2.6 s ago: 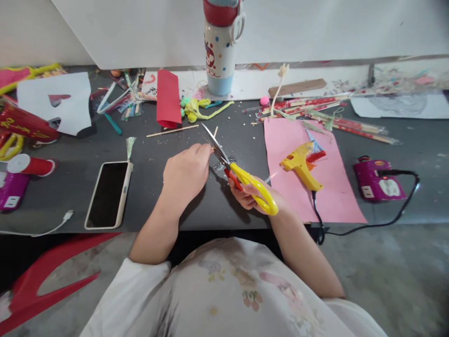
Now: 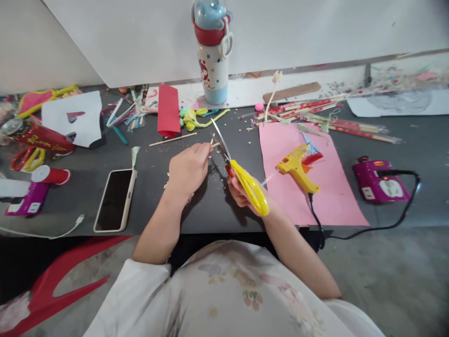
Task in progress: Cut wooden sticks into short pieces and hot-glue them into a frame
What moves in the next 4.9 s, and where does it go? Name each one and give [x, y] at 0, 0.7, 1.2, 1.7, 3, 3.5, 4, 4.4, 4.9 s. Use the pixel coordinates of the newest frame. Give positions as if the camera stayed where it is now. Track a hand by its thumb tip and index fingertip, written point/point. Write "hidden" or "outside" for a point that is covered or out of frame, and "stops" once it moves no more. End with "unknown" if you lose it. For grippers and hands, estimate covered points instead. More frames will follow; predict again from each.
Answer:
scissors with yellow and red handles: [234, 167] [229, 168] [229, 167] [228, 166] [226, 156] [227, 158] [221, 147] [233, 164] [232, 163]
thin wooden stick: [213, 146] [210, 148] [210, 148] [210, 149] [195, 152] [195, 152] [195, 152] [214, 145] [211, 147]
left hand: [208, 152]/[209, 152] [207, 154]/[208, 152] [207, 157]/[210, 153] [208, 157]/[208, 156] [259, 186]/[261, 187] [257, 183]/[248, 192] [242, 176]/[251, 177] [212, 150]/[210, 148] [201, 156]/[206, 152]

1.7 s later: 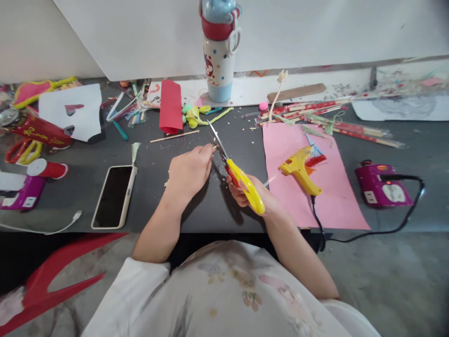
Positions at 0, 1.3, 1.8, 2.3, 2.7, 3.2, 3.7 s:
scissors with yellow and red handles: [232, 166] [231, 155] [230, 157] [227, 146] [237, 164] [236, 163] [233, 165]
thin wooden stick: [213, 147] [198, 150] [198, 150] [198, 150] [218, 143] [215, 145] [215, 147]
left hand: [211, 156]/[211, 154] [264, 187]/[266, 188] [261, 184]/[252, 192] [248, 176]/[257, 177] [216, 148]/[214, 146] [204, 154]/[209, 151] [210, 152]/[211, 153]

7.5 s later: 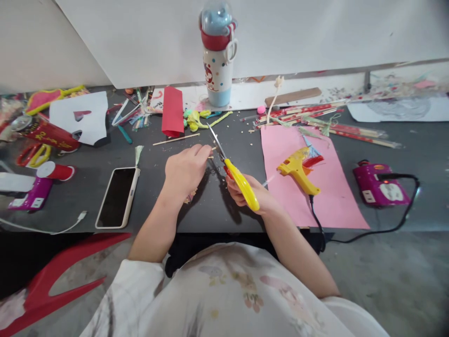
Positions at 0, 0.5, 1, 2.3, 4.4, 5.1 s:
scissors with yellow and red handles: [229, 166] [229, 168] [229, 167] [230, 165] [241, 165] [241, 166]
thin wooden stick: [213, 149] [213, 149] [212, 149] [211, 147] [225, 143] [227, 145]
left hand: [207, 155]/[208, 155] [211, 155]/[208, 154] [210, 155]/[208, 155] [222, 185]/[220, 176] [217, 151]/[219, 150] [219, 153]/[223, 150]
right hand: [226, 182]/[231, 185] [229, 181]/[229, 186] [223, 184]/[229, 183] [232, 177]/[238, 174] [240, 182]/[236, 183] [237, 184]/[236, 182]

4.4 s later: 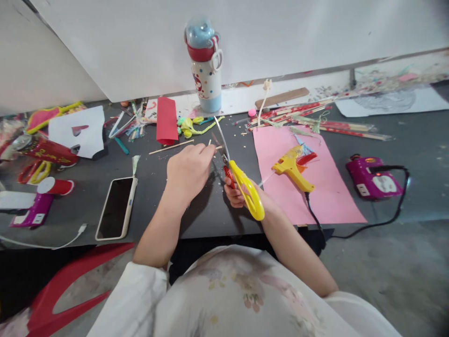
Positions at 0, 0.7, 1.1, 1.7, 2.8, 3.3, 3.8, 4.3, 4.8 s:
scissors with yellow and red handles: [234, 168] [234, 169] [234, 168] [232, 166] [231, 164] [229, 168] [224, 167] [220, 160] [222, 160]
thin wooden stick: [217, 148] [218, 150] [217, 151] [216, 152] [212, 155] [208, 158] [201, 158] [196, 152] [201, 150]
left hand: [209, 156]/[212, 155] [211, 158]/[216, 155] [217, 155]/[215, 157] [217, 153]/[216, 154] [216, 153]/[217, 152] [216, 154]/[216, 154] [212, 150]/[213, 156] [205, 145]/[206, 154] [208, 143]/[204, 161]
right hand: [233, 185]/[230, 186] [231, 187]/[230, 185] [232, 185]/[235, 185] [233, 181]/[233, 183] [233, 182]/[234, 183] [228, 183]/[228, 186] [221, 190]/[233, 180] [218, 177]/[226, 170] [224, 179]/[234, 170]

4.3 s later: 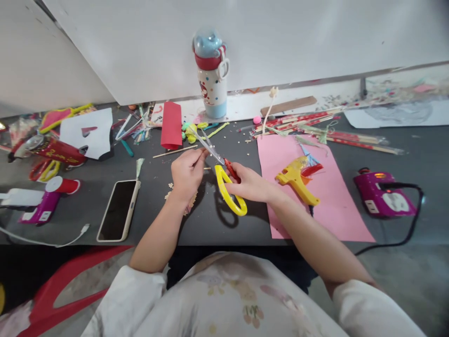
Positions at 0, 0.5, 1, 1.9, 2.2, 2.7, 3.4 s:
thin wooden stick: [199, 160] [204, 157] [206, 157] [205, 159] [207, 156] [204, 160] [201, 159]
right hand: [219, 186]/[228, 178] [225, 188]/[236, 179] [226, 184]/[229, 182] [229, 184]/[226, 182] [229, 189]/[229, 185] [234, 185]/[232, 185] [227, 192]/[230, 177]

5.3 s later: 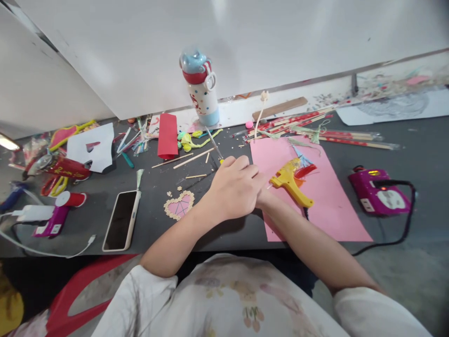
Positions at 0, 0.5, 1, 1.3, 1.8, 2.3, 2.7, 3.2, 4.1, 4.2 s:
scissors with yellow and red handles: [220, 159] [218, 153] [217, 168] [217, 175] stops
thin wooden stick: [193, 158] [193, 158] [201, 152] [198, 161] [197, 168] [196, 169] [193, 168] [196, 168] stops
left hand: [256, 186]/[256, 186] [252, 183]/[254, 183] [200, 162]/[202, 153] [199, 164]/[201, 161] [196, 167]/[199, 166] [198, 166]/[200, 166] [196, 165]/[199, 167] [199, 166]/[202, 167] stops

